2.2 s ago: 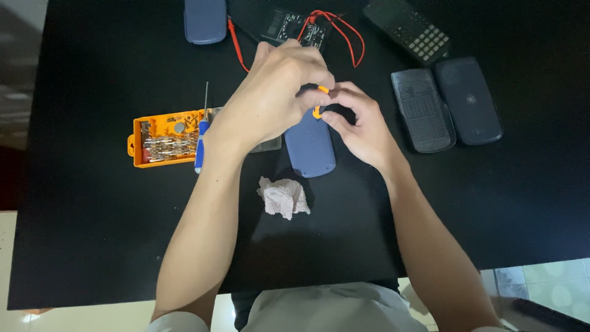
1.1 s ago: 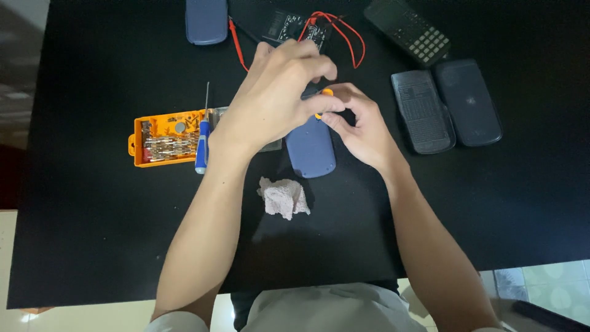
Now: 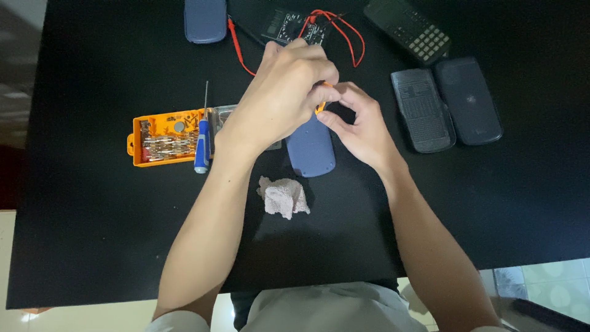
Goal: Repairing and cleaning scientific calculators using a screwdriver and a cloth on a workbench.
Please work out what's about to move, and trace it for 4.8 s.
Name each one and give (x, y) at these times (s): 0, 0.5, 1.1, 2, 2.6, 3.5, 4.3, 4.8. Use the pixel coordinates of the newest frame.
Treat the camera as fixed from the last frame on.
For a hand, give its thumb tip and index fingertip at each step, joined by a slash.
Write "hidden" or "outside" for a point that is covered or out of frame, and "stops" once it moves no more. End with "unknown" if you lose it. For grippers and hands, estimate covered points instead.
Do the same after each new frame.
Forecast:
left hand: (334, 90)/(324, 97) (333, 84)/(333, 95) (338, 83)/(329, 70) (323, 85)/(326, 94) (338, 85)/(328, 92) (347, 89)/(320, 83) (321, 87)/(326, 92) (338, 86)/(324, 85)

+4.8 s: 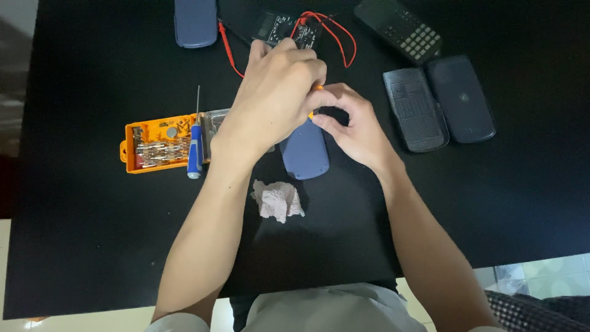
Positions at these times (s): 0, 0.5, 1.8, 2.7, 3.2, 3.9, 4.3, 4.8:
left hand: (328, 89)/(314, 88) (314, 87)/(313, 98) (329, 92)/(316, 75) (317, 93)/(315, 95) (324, 87)/(315, 90) (345, 98)/(299, 76) (329, 95)/(304, 88) (309, 94)/(307, 89)

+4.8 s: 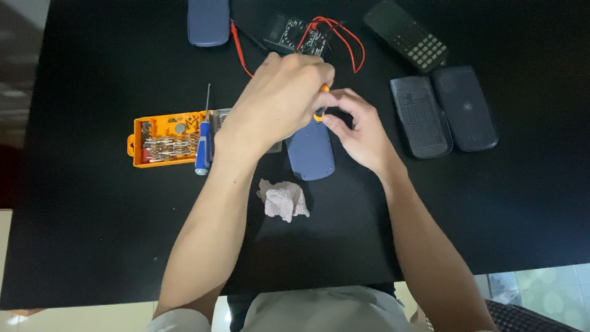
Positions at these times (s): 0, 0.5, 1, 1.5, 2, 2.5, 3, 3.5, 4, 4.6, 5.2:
left hand: (319, 96)/(318, 91) (329, 94)/(313, 95) (306, 92)/(316, 95) (342, 94)/(318, 85) (319, 95)/(320, 93) (345, 95)/(317, 80) (317, 92)/(316, 93) (306, 97)/(316, 105) (340, 101)/(319, 80) (313, 97)/(324, 103) (329, 99)/(320, 98)
right hand: (324, 117)/(317, 106) (327, 117)/(318, 106) (324, 117)/(315, 105) (324, 117)/(320, 111) (325, 116)/(318, 110) (324, 117)/(317, 113) (328, 117)/(316, 106) (323, 117)/(314, 108) (323, 119)/(316, 116) (316, 150)/(309, 107) (316, 151)/(310, 112)

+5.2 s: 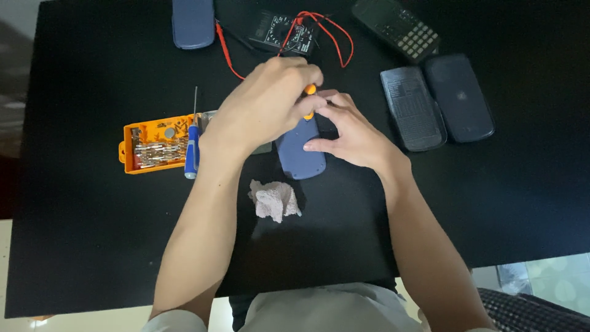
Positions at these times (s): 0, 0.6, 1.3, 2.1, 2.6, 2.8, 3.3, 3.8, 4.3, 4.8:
orange and black screwdriver: (309, 106) (315, 107) (315, 110) (208, 52) (208, 95) stops
blue-handled screwdriver: (193, 139) (193, 139) (193, 139) (193, 139) (193, 139) (193, 139) (133, 117) (295, 70) (304, 77) (304, 78)
left hand: (316, 96)/(306, 96) (330, 100)/(300, 102) (285, 102)/(303, 114) (206, 55)/(197, 27) (206, 104)/(200, 83) (213, 152)/(187, 151) (127, 119)/(120, 126) (312, 41)/(293, 51) (329, 60)/(310, 60) (330, 62)/(309, 61)

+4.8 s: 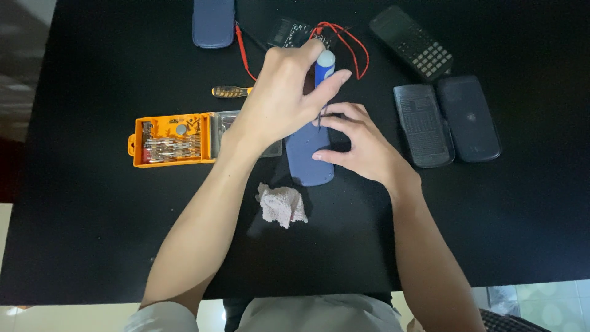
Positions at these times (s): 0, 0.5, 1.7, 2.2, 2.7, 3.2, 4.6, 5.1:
blue-handled screwdriver: (322, 88) (326, 95) (326, 101) (322, 99) (323, 98) (327, 101) (327, 103) (331, 105)
left hand: (348, 74)/(327, 72) (352, 97)/(324, 94) (342, 93)/(327, 67) (340, 80)/(315, 78) (321, 75)/(324, 80) (341, 98)/(348, 65) (354, 87)/(340, 71) (358, 98)/(341, 81)
right hand: (318, 159)/(315, 126) (317, 157)/(315, 125) (318, 128)/(321, 117) (319, 150)/(320, 119) stops

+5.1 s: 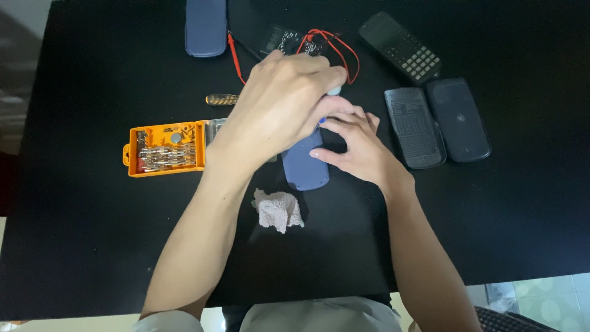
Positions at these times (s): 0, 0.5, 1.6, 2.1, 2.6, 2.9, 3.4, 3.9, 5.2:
left hand: (352, 103)/(335, 86) (315, 92)/(334, 88) (320, 97)/(340, 98) (339, 99)/(351, 74) (339, 99)/(342, 95) (296, 93)/(328, 102) (342, 96)/(348, 83) (306, 95)/(327, 101) (339, 100)/(336, 110)

